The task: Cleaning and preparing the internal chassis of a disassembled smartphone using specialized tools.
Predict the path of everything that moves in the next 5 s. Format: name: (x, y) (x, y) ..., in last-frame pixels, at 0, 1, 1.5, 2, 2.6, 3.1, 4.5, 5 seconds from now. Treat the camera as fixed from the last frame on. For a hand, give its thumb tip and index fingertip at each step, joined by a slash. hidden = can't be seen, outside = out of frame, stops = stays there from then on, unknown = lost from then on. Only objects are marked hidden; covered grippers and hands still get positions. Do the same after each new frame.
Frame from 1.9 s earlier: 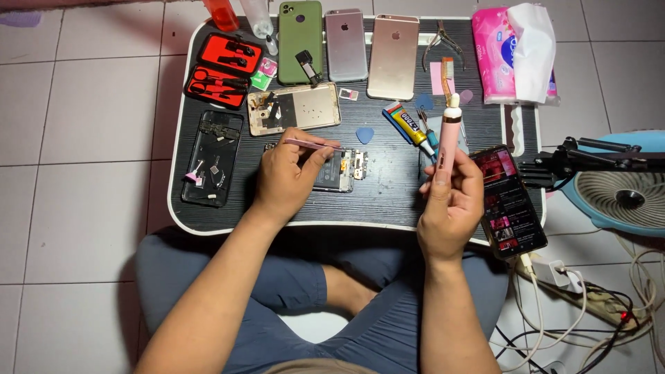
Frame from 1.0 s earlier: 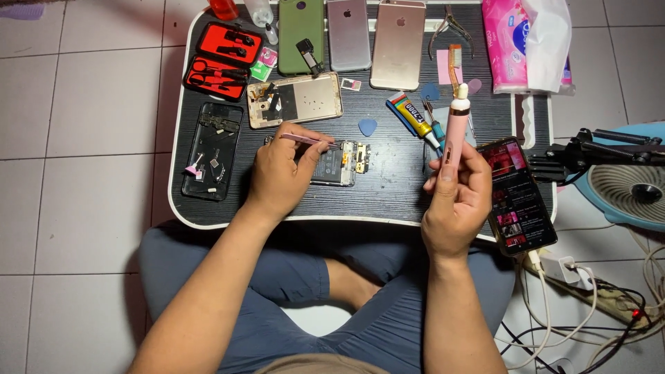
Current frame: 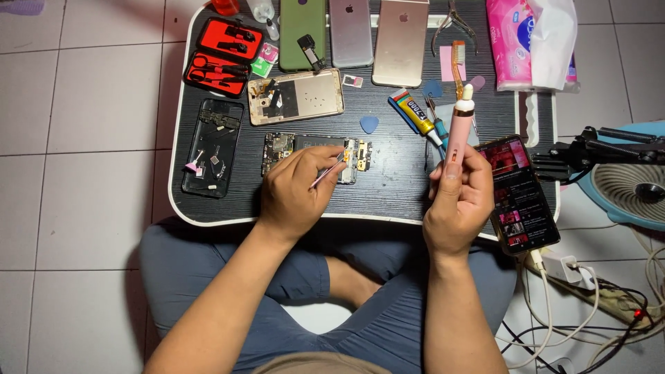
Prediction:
pink electric rotary pen tool: (458, 133) (445, 134) (444, 134) (415, 145) (404, 157) stops
thin pink tweezers: (328, 171) (328, 143) (342, 139) (303, 131) (372, 196) (377, 183) (367, 185) (367, 184)
left hand: (343, 160)/(333, 165) (314, 156)/(321, 148) (332, 148)/(337, 131) (319, 137)/(319, 135) (346, 199)/(360, 166) (331, 184)/(337, 151) stops
right hand: (456, 161)/(454, 144) (444, 161)/(445, 144) (445, 163)/(445, 144) (411, 164)/(416, 153) (352, 198)/(352, 191) (362, 170)/(364, 177) (354, 171)/(359, 176) (354, 171)/(360, 175)

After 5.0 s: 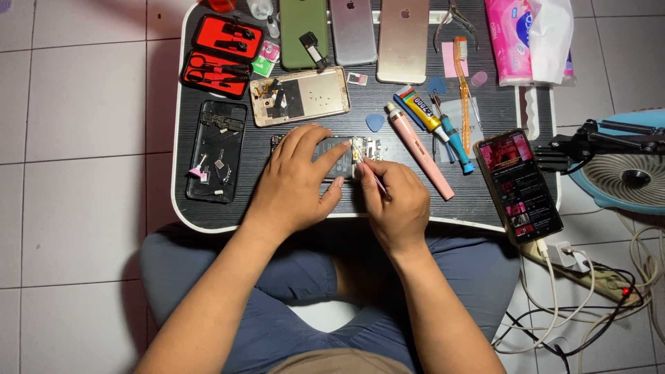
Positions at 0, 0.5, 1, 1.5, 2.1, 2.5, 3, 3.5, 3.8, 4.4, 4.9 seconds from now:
thin pink tweezers: (375, 179) (376, 178) (375, 178) (373, 178) (378, 188) (343, 173) (275, 107) (304, 83) (289, 89) (312, 127) (320, 128)
left hand: (340, 179)/(344, 145) (341, 179)/(344, 145) (345, 178)/(342, 140) (345, 167)/(342, 152) (348, 170)/(351, 154) (330, 171)/(332, 166) (297, 149)/(298, 143) (319, 130)/(312, 98) (297, 107)/(318, 106) (340, 133)/(336, 126) (340, 131)/(339, 136)
right hand: (361, 166)/(366, 169) (363, 166)/(367, 171) (362, 166)/(366, 171) (360, 165)/(364, 170) (359, 172)/(368, 174) (360, 180)/(361, 175) (363, 169)/(366, 168) (345, 175)/(348, 182) stops

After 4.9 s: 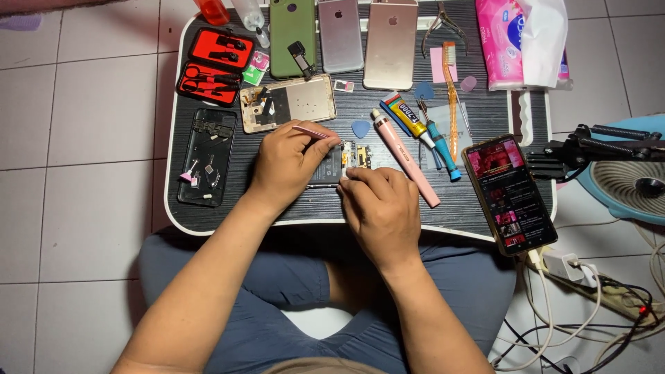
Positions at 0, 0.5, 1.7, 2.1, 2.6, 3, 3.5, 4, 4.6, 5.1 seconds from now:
pink electric rotary pen tool: (405, 157) (405, 157) (398, 138) (398, 136) (406, 139) (391, 175) (380, 177) stops
left hand: (335, 137)/(335, 142) (332, 138)/(332, 143) (325, 140)/(324, 149) stops
right hand: (342, 183)/(342, 183) (343, 183)/(344, 184) (414, 151)/(399, 145) (412, 153)/(400, 141) (378, 193)/(414, 129) (383, 172)/(382, 149) (364, 175)/(364, 158) (369, 173)/(367, 158) stops

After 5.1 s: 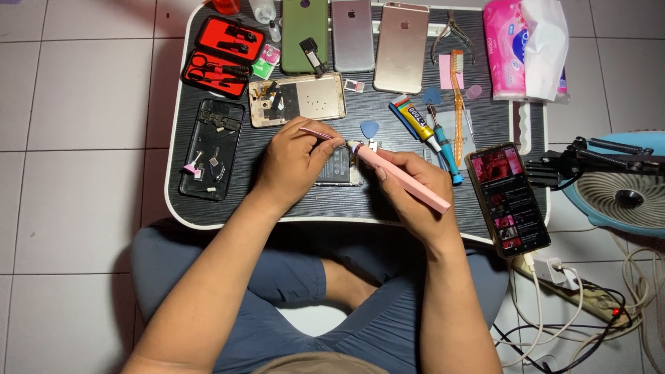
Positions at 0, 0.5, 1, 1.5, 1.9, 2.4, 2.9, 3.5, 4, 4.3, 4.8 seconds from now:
left hand: (337, 138)/(335, 146) (337, 137)/(335, 146) (337, 137)/(334, 145) (336, 137)/(333, 146) (334, 132)/(332, 141) (334, 129)/(333, 136) (336, 130)/(336, 135) stops

